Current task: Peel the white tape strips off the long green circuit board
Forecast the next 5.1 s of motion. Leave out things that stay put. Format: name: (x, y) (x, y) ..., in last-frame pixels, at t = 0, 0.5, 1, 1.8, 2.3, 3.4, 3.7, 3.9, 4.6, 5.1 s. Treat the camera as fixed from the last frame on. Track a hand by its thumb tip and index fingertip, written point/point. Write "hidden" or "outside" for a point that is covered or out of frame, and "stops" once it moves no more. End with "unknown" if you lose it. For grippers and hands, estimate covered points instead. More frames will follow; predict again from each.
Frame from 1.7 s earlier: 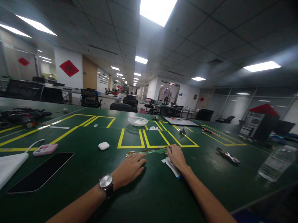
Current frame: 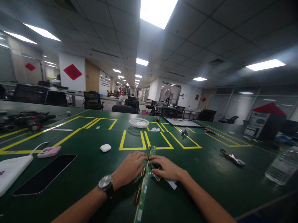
long green circuit board: (146, 175) (151, 179) (149, 177) (149, 182) (149, 181) (157, 152) stops
white ribbon cable with blue end: (169, 181) (168, 179) (170, 182) (164, 180) (165, 179) (173, 171) (173, 171) (173, 171) (169, 174) (175, 173)
left hand: (144, 166)/(149, 161) (149, 177)/(152, 167) (150, 179)/(150, 168) (150, 177)/(151, 168) (149, 179)/(153, 168) (145, 166)/(149, 159) (146, 168)/(149, 162) stops
right hand: (153, 171)/(148, 165) (163, 176)/(153, 167) (161, 172)/(157, 169) (156, 169)/(154, 168) (155, 170)/(155, 170) (167, 152)/(169, 153) (166, 154)/(169, 151) (168, 152)/(169, 151) (164, 164)/(161, 164) (164, 155)/(163, 151)

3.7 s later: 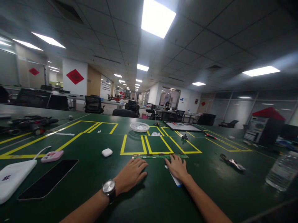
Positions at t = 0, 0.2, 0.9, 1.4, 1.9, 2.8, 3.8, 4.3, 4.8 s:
long green circuit board: (159, 156) (159, 156) (159, 156) (158, 156) (157, 157) (146, 184) (146, 188) stops
white ribbon cable with blue end: (174, 177) (174, 177) (170, 178) (175, 177) (175, 177) (175, 177) (173, 183) (165, 182) (165, 188)
left hand: (147, 173)/(150, 166) (147, 173)/(150, 166) (146, 174)/(150, 166) (146, 174)/(150, 166) (145, 168)/(149, 162) (147, 176)/(152, 170) (150, 183)/(153, 172) stops
right hand: (166, 158)/(169, 156) (168, 156)/(169, 155) (164, 168)/(161, 169) (164, 160)/(163, 155) (160, 162)/(161, 156) (154, 182)/(148, 179) (166, 180)/(160, 174) (157, 177)/(153, 172) (155, 175)/(154, 172)

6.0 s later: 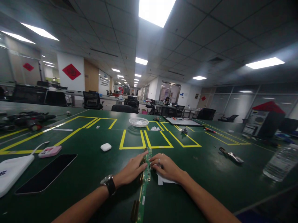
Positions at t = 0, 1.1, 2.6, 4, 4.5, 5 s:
long green circuit board: (145, 177) (154, 153) (153, 153) (147, 180) stops
white ribbon cable with blue end: (165, 180) (170, 175) (170, 175) (167, 177) (168, 184) (164, 183)
left hand: (147, 163)/(149, 153) (149, 170)/(153, 162) (148, 170)/(152, 161) (149, 175)/(149, 163) stops
right hand: (153, 168)/(149, 168) (160, 155)/(163, 150) (160, 156)/(159, 155) (165, 180)/(155, 173) (157, 178)/(152, 171) (152, 172)/(150, 168)

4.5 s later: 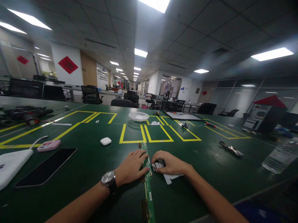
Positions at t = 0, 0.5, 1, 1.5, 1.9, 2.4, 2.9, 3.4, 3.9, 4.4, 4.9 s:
long green circuit board: (148, 173) (148, 174) (148, 173) (145, 174) (145, 174) (145, 174) (145, 174) (144, 168) (163, 144) stops
white ribbon cable with blue end: (169, 177) (164, 175) (164, 175) (165, 174) (165, 174) (165, 175) (165, 174) (174, 162) stops
left hand: (149, 168)/(149, 157) (150, 168)/(150, 158) (150, 168)/(150, 158) (149, 169)/(153, 159) (149, 169)/(154, 158) (148, 169)/(154, 157) (149, 169)/(154, 155) (140, 144)/(142, 138) (146, 162)/(152, 157) stops
right hand: (157, 171)/(153, 165) (153, 165)/(151, 161) (153, 164)/(152, 163) (152, 164)/(152, 164) (152, 164)/(152, 164) (152, 165)/(152, 164) (152, 164)/(152, 163) (152, 159)/(145, 156) (171, 144)/(172, 145) (175, 142)/(174, 141) (177, 147)/(178, 149)

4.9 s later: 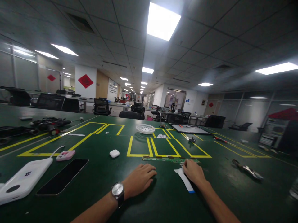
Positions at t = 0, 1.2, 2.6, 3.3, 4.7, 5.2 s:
long green circuit board: (170, 160) (161, 165) (160, 190) (160, 188) (166, 162) (166, 161)
white ribbon cable with blue end: (185, 180) (185, 180) (177, 192) (178, 190) (185, 181) (186, 185)
left hand: (153, 180)/(159, 175) (152, 175)/(157, 171) (160, 187)/(162, 176) (158, 182)/(162, 172) (155, 180)/(158, 178) (154, 180)/(158, 177)
right hand: (185, 164)/(186, 167) (169, 165)/(167, 161) (166, 178)/(163, 177) (164, 176)/(161, 176) (182, 159)/(180, 159) (178, 169)/(175, 170)

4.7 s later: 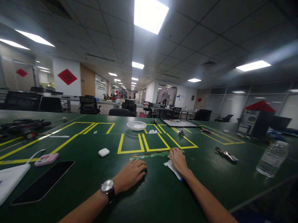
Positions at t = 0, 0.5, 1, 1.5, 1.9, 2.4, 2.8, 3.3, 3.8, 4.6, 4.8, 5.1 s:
long green circuit board: (156, 155) (156, 154) (156, 154) (156, 155) (148, 163) (146, 180) (146, 181) (146, 181) (146, 180) (145, 178) (144, 177) (153, 161)
white ribbon cable with blue end: (174, 170) (174, 174) (170, 175) (169, 174) (169, 174) (167, 173) (168, 176) (164, 182) (163, 180) stops
left hand: (145, 173)/(149, 170) (145, 173)/(149, 170) (144, 173)/(149, 170) (144, 173)/(149, 168) (144, 167)/(148, 163) (148, 177)/(150, 162) (148, 177)/(150, 167) (148, 177)/(150, 168) (148, 177)/(151, 167) (144, 162)/(147, 156) (141, 159)/(144, 155) (143, 162)/(146, 157)
right hand: (171, 151)/(169, 151) (167, 160)/(165, 161) (165, 166)/(161, 165) (165, 154)/(164, 153) (155, 163)/(154, 157) (166, 171)/(157, 167) (164, 173)/(157, 169) (154, 169)/(152, 168) (153, 169)/(152, 169) (151, 168)/(146, 167) (151, 165)/(146, 164) (162, 154)/(162, 155)

